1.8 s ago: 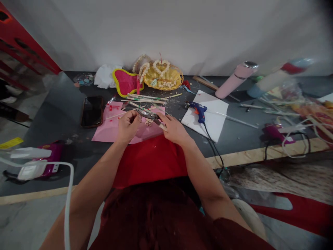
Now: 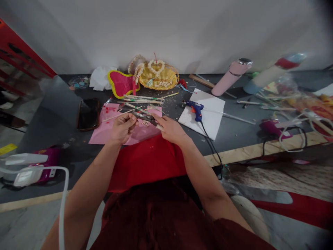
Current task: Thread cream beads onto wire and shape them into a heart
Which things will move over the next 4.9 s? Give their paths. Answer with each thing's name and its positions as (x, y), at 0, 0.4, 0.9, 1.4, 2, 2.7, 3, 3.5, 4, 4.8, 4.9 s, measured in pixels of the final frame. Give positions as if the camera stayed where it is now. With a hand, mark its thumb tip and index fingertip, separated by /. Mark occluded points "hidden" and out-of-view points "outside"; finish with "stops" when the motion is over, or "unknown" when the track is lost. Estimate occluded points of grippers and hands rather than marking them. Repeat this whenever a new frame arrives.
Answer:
red and black pliers: (152, 121) (153, 121) (153, 121) (153, 122) (153, 123) (159, 119) (166, 115) (169, 117) stops
short thin wire: (135, 115) (135, 114) (135, 115) (136, 116) (135, 117) (123, 111) (139, 115) (149, 120) (149, 121) (146, 116) (145, 117)
left hand: (139, 118)/(133, 121) (139, 117)/(138, 120) (138, 117)/(136, 121) (138, 118)/(137, 122) (140, 119)/(136, 123) (127, 108)/(124, 116) (141, 117)/(139, 120) (147, 125)/(149, 124) (147, 126)/(149, 125) (139, 118)/(139, 117) (139, 118)/(140, 115)
right hand: (163, 129)/(151, 114) (163, 130)/(153, 113) (163, 130)/(152, 115) (163, 129)/(152, 116) (164, 130)/(153, 117) (163, 124)/(157, 111) (165, 121)/(167, 110) (153, 122)/(150, 122) (151, 122)/(151, 126) (156, 121)/(153, 120) (154, 124)/(149, 122)

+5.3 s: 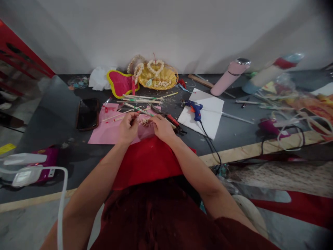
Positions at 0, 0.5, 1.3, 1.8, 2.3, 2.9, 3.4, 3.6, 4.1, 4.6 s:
left hand: (139, 119)/(138, 116) (140, 120)/(140, 116) (147, 123)/(147, 125) stops

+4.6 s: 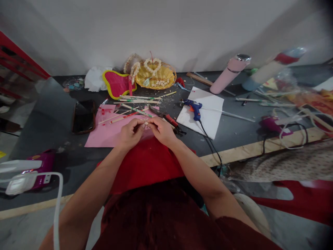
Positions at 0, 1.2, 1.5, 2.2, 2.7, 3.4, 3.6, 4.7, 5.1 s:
red and black pliers: (166, 117) (166, 117) (166, 117) (166, 117) (166, 117) (166, 117) (166, 117) (162, 111) (154, 112)
short thin wire: (146, 122) (146, 122) (146, 122) (146, 122) (146, 122) (144, 119) (144, 118) (136, 116) (131, 114)
left hand: (144, 125)/(145, 124) (144, 126)/(146, 124) (144, 125)/(146, 125) (144, 125)/(146, 125) (144, 125)/(146, 125) (140, 122)/(140, 124) (139, 122)/(139, 124) (136, 118)/(138, 121) (131, 115)/(132, 118)
right hand: (148, 125)/(146, 124) (149, 125)/(146, 124) (149, 124)/(145, 124) (149, 124)/(146, 124) (148, 124)/(146, 125) (153, 123)/(151, 123) (154, 122)/(151, 122) (162, 113)/(165, 112) (161, 123)/(155, 115)

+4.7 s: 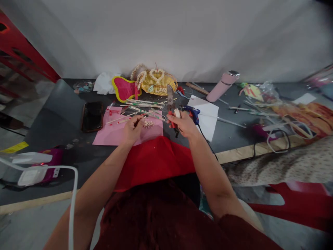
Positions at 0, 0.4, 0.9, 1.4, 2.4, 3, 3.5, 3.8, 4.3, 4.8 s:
red and black pliers: (172, 111) (164, 112) (156, 119) (157, 120) (156, 122) (156, 124) (157, 123) (157, 123) (157, 123) (164, 120)
short thin wire: (144, 117) (139, 115) (137, 113) (139, 115) (139, 117) (140, 118) (142, 118) (141, 118) (140, 118) (148, 118)
left hand: (144, 119)/(145, 121) (139, 116)/(140, 119) (137, 113)/(137, 118) (143, 116)/(140, 121) (143, 118)/(141, 122) (145, 120)/(139, 125) (145, 119)/(143, 123) (144, 118)/(141, 123) (142, 116)/(140, 123) (148, 120)/(148, 124)
right hand: (167, 115)/(169, 115) (165, 124)/(160, 117) (164, 129)/(158, 123) (162, 130)/(157, 124) (164, 131)/(157, 119) (164, 132)/(156, 118) (164, 130)/(157, 119) (162, 130)/(156, 117) (164, 130)/(157, 118) (163, 125)/(165, 116)

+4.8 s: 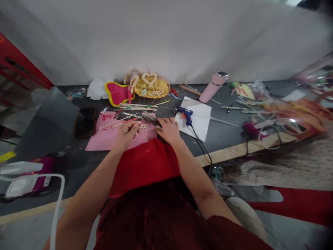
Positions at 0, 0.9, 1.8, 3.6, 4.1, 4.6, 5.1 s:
short thin wire: (139, 122) (145, 127) stops
left hand: (139, 124)/(140, 128) (145, 133)/(148, 135) (146, 132)/(148, 135) unknown
right hand: (156, 128)/(158, 119) (147, 129)/(148, 137) (149, 128)/(150, 136) (148, 128)/(145, 127) (148, 128)/(146, 128) (148, 128)/(146, 127) (151, 126)/(148, 126)

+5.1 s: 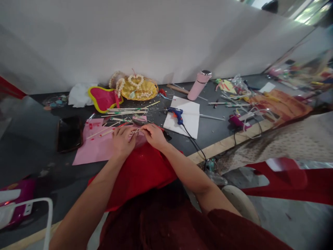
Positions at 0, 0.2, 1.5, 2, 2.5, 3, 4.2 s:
left hand: (136, 132)/(136, 130) (137, 132)/(136, 130) (130, 131)/(131, 127) (114, 131)/(117, 125) (127, 137)/(129, 137) (128, 130)/(129, 129) (137, 134)/(136, 133)
right hand: (142, 130)/(140, 130) (141, 132)/(138, 132) (140, 131)/(137, 129) (151, 123)/(147, 122) (148, 124)/(149, 127) (144, 133)/(140, 133) (140, 133)/(139, 132)

